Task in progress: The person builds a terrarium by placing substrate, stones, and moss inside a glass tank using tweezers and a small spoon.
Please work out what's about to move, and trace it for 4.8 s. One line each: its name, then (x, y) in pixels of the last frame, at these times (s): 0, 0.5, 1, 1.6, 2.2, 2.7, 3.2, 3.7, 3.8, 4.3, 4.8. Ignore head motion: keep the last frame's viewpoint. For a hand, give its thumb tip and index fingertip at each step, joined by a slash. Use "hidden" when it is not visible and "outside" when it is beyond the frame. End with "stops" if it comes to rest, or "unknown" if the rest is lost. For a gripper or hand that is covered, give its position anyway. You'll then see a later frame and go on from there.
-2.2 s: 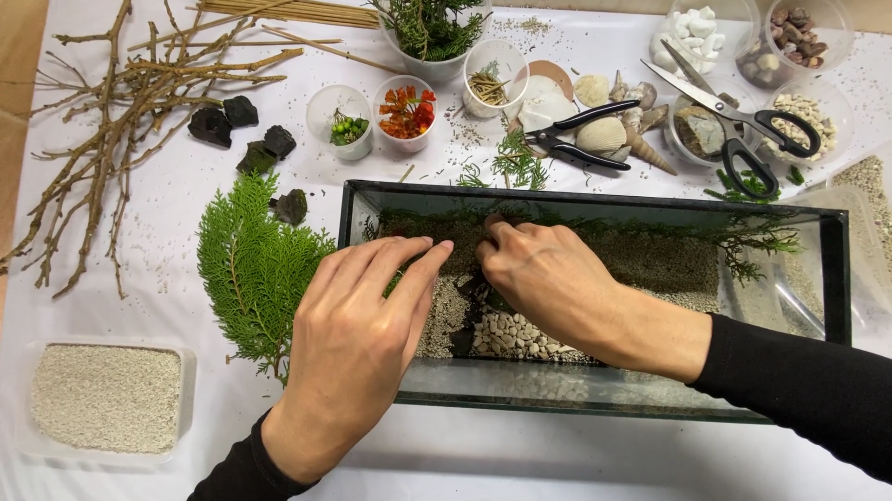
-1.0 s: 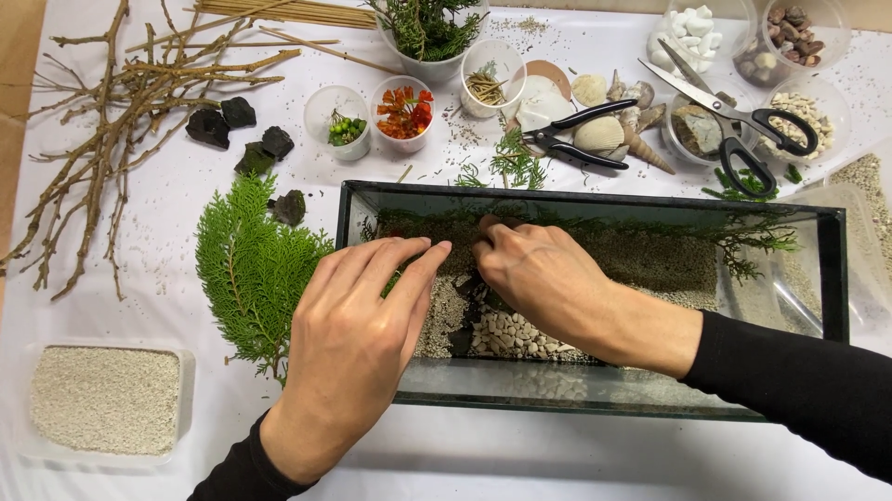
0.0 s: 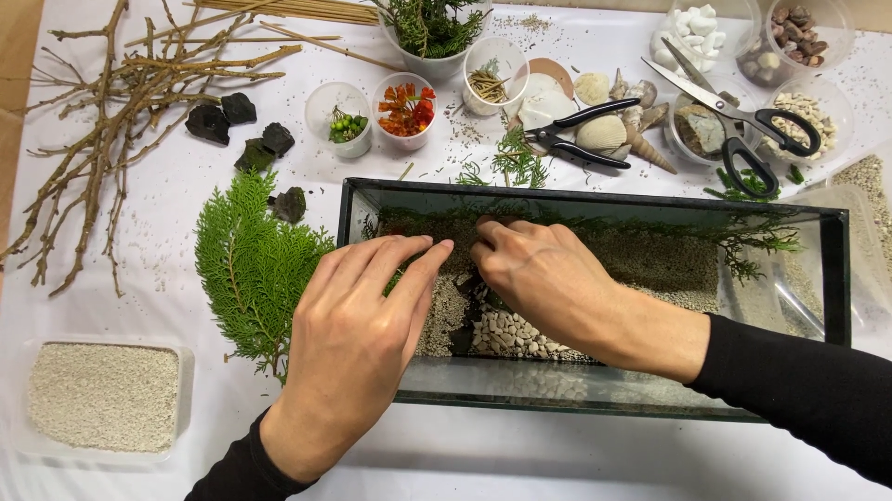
metal tweezers: hidden hidden hidden hidden hidden hidden hidden (717, 172) (714, 141) (481, 94) (477, 96)
left hand: (423, 275)/(446, 245) (425, 274)/(447, 246) (423, 275)/(446, 244) (423, 274)/(446, 244) (423, 277)/(446, 243) (421, 275)/(445, 245) (421, 272)/(439, 242) (400, 250)/(423, 214) (403, 253)/(425, 210) (400, 250)/(426, 213) (396, 248)/(427, 215)
right hand: (498, 263)/(497, 259) (495, 264)/(488, 252) (499, 263)/(491, 251) (492, 263)/(482, 251) (489, 270)/(471, 244) (489, 265)/(476, 244) (553, 230)/(522, 220) (709, 181)/(694, 134) (681, 152)/(678, 113) (500, 64)/(518, 75) (505, 55)/(512, 72)

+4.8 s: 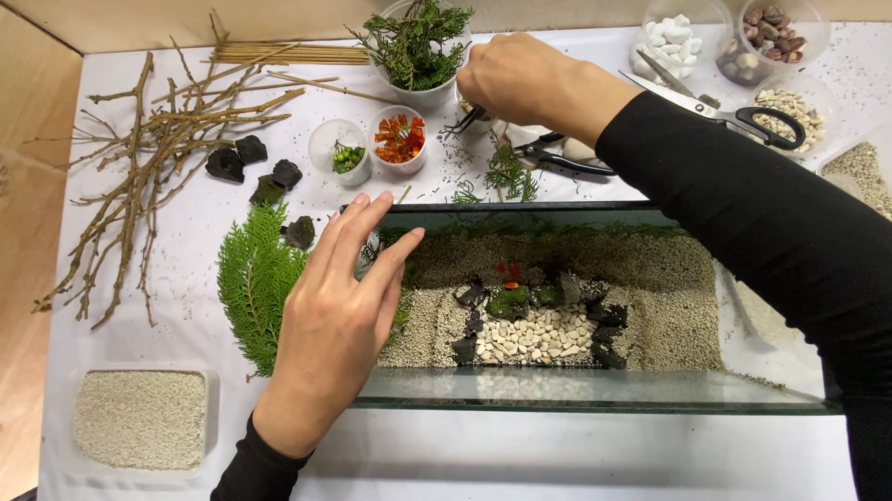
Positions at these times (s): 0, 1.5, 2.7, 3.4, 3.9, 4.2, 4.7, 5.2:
metal tweezers: (468, 118) (543, 262) (503, 257) hidden hidden hidden hidden hidden
short thin wooden stick: hidden (486, 275) (483, 250) hidden hidden hidden hidden hidden
left hand: (392, 264)/(417, 232) (472, 288)/(477, 272) (427, 257)/(429, 233) (401, 254)/(412, 209) stops
right hand: (491, 79)/(499, 93) (523, 294)/(505, 252) (526, 263)/(511, 250) (527, 256)/(520, 264) (528, 258)/(518, 265) (527, 257)/(518, 264) (526, 259)/(513, 261) (527, 259)/(516, 267)

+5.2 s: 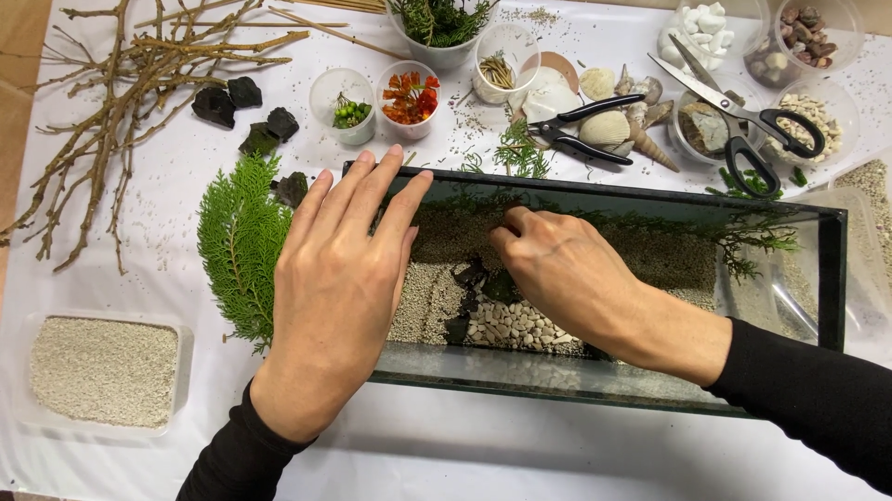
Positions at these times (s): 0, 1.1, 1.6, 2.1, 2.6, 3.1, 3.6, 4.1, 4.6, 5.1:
metal tweezers: hidden hidden hidden hidden hidden hidden hidden hidden (502, 59) (481, 70)
left hand: (407, 222)/(427, 176) (406, 225)/(426, 175) (411, 221)/(427, 173) (409, 221)/(429, 173) (410, 225)/(430, 171) (409, 223)/(429, 173) (409, 224)/(429, 172) (395, 213)/(406, 164) (389, 214)/(405, 163) (383, 213)/(402, 163)
right hand: (532, 243)/(519, 251) (529, 242)/(521, 251) (527, 243)/(514, 247) (523, 242)/(511, 246) (518, 242)/(510, 247) (520, 242)/(514, 254) (529, 242)/(517, 253) (534, 212)/(504, 178) (516, 49)/(520, 60) (501, 59)/(508, 52)

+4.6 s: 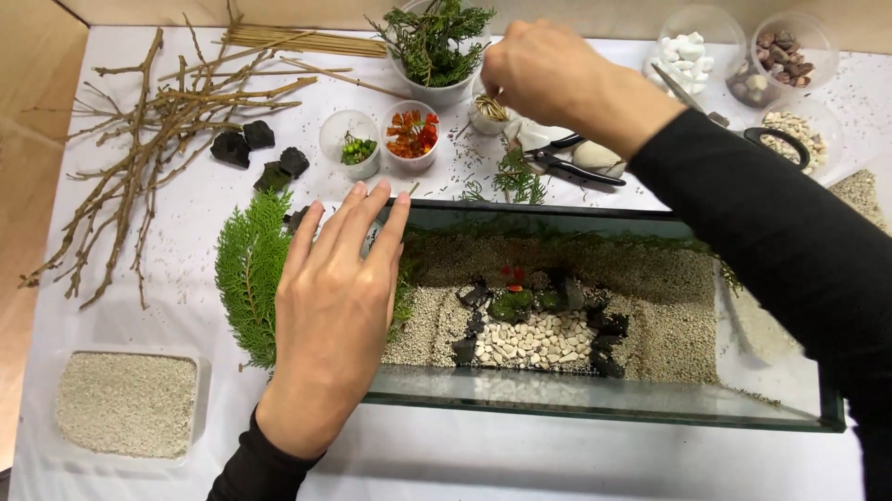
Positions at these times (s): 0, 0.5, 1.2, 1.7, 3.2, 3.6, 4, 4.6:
metal tweezers: (493, 95) (475, 104) (479, 91) (500, 77) (539, 257) (521, 275) (505, 276) (488, 265)
left hand: (392, 245)/(405, 198) (386, 244)/(403, 198) (386, 246)/(402, 196) (390, 243)/(401, 197) (470, 273)/(466, 270) (467, 276)/(460, 274) (465, 275)/(458, 267) (443, 274)/(443, 248)
right hand: (506, 85)/(510, 95) (493, 93)/(499, 87) (500, 99)/(511, 91) (515, 80)/(516, 78) (531, 283)/(498, 233) (542, 287)/(519, 259) (537, 281)/(517, 265) (519, 277)/(511, 265)

